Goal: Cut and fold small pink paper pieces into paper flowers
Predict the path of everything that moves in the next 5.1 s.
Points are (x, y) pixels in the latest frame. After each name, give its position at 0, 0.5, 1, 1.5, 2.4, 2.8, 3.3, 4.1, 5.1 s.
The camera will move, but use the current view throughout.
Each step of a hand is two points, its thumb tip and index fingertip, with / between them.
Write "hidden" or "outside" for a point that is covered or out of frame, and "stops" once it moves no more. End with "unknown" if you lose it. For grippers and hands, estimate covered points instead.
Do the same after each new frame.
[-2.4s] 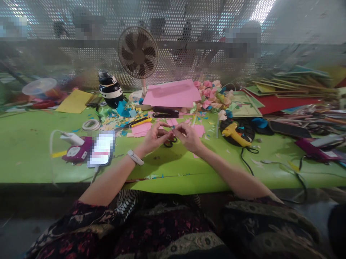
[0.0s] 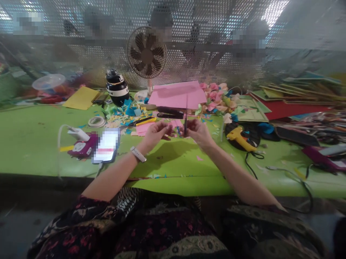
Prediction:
black-handled scissors: (186, 122) (180, 127) (178, 132) stops
small folded pink paper piece: (170, 128) (172, 129) (167, 124) stops
left hand: (174, 126)/(169, 129) (176, 128)/(172, 131) (169, 121)/(167, 124) (168, 121)/(166, 123) (168, 120)/(165, 123) (168, 120)/(165, 124) (168, 120)/(165, 124) (166, 118)/(164, 123) (168, 121)/(166, 124)
right hand: (179, 130)/(185, 125) (175, 136)/(179, 122) (172, 138)/(177, 130) (172, 139)/(175, 133) (172, 140)/(176, 134) (172, 140)/(176, 134) (172, 140)/(177, 135) (172, 140)/(179, 137) (173, 139)/(179, 138)

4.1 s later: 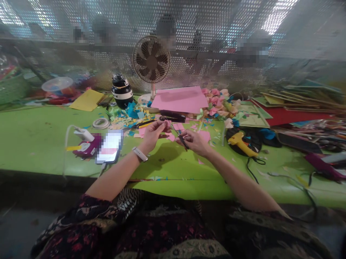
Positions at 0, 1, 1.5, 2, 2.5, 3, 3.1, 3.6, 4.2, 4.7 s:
black-handled scissors: (181, 137) (181, 137) (181, 137) (170, 151) (170, 155) stops
small folded pink paper piece: (168, 124) (168, 127) (159, 119) (164, 121) (167, 128) (169, 128) (169, 130) (170, 133) (176, 133) (177, 135)
small pink paper petal piece: hidden hidden hidden hidden (197, 149) (197, 149) (197, 149) (205, 149) (186, 137) (182, 138)
left hand: (169, 122)/(166, 126) (170, 125)/(169, 127) (160, 119)/(159, 120) (167, 122)/(165, 123) (166, 124)/(167, 125) (171, 129)/(169, 126) (173, 130)/(169, 127) (174, 132)/(170, 131) (178, 133)/(173, 135) (177, 133)/(171, 125)
right hand: (174, 143)/(181, 140) (175, 142)/(181, 141) (174, 142)/(179, 140) (172, 160)/(170, 152) (185, 138)/(182, 138) (190, 140)/(189, 136) (192, 146)/(191, 143) (204, 150)/(210, 145) (176, 136)/(182, 137) (181, 129)/(183, 134)

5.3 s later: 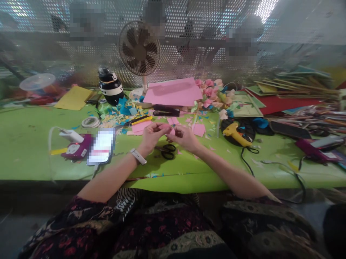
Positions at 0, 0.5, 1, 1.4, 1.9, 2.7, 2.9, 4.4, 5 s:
left hand: (172, 128)/(167, 127) (172, 129)/(169, 128) (170, 126)/(167, 126) (170, 127)/(168, 127) (170, 130)/(169, 129) (170, 128)/(168, 133) stops
right hand: (165, 136)/(171, 136) (174, 126)/(176, 132) (175, 127)/(175, 134) (171, 128)/(176, 134) (173, 127)/(177, 134) (171, 131)/(178, 135) stops

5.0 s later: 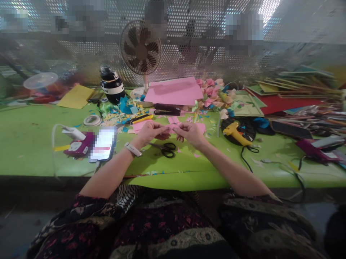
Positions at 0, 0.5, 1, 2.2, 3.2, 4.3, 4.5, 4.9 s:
black stapler: (167, 110) (167, 110) (167, 110) (167, 110) (177, 122) (186, 135) (187, 138) (187, 138)
small folded pink paper piece: (171, 128) (171, 128) (170, 128) (155, 121) (150, 118) (171, 138) (172, 138) (173, 140)
small pink paper petal piece: (172, 128) (173, 128) (171, 128) (155, 121) (150, 118) (172, 138) stops
left hand: (170, 128)/(169, 131) (170, 128)/(169, 132) (170, 131)/(168, 131) (156, 121)/(154, 122) (152, 117)/(150, 118) (173, 139)/(172, 139) stops
right hand: (171, 129)/(177, 133) (171, 129)/(176, 133) (171, 129)/(177, 133) (181, 122)/(180, 120) (187, 123)/(183, 119) (185, 128)/(185, 126) (172, 116)/(173, 120) (165, 121)/(168, 125)

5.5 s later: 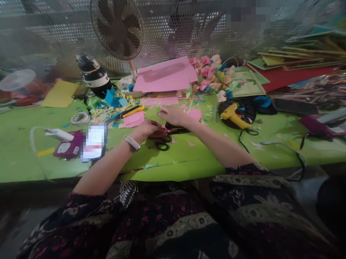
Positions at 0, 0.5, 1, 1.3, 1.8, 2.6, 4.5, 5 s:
left hand: (168, 129)/(164, 128) (168, 130)/(164, 129) (168, 130)/(164, 129) (168, 130)/(164, 129) (168, 130)/(164, 129) (168, 130)/(164, 129) (184, 114)/(180, 121) (183, 115)/(182, 121)

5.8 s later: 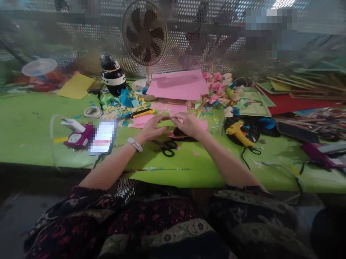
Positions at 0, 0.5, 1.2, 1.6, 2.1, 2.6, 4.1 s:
small folded pink paper piece: (172, 135) (172, 135) (171, 118) (172, 119) (172, 119) (172, 120) (169, 124)
small pink paper petal piece: hidden hidden (172, 118) (173, 119) (173, 119) (174, 120) (171, 126)
left hand: (169, 127)/(171, 119) (174, 136)/(174, 130) (167, 122)/(167, 116) (167, 123)/(169, 114) (167, 122)/(169, 113) (167, 122)/(169, 114) (170, 122)/(171, 115)
right hand: (173, 119)/(170, 120) (182, 136)/(182, 134) (178, 119)/(176, 115) (177, 120)/(174, 119) (175, 123)/(173, 124) (175, 124)/(174, 124) (171, 128)/(168, 121)

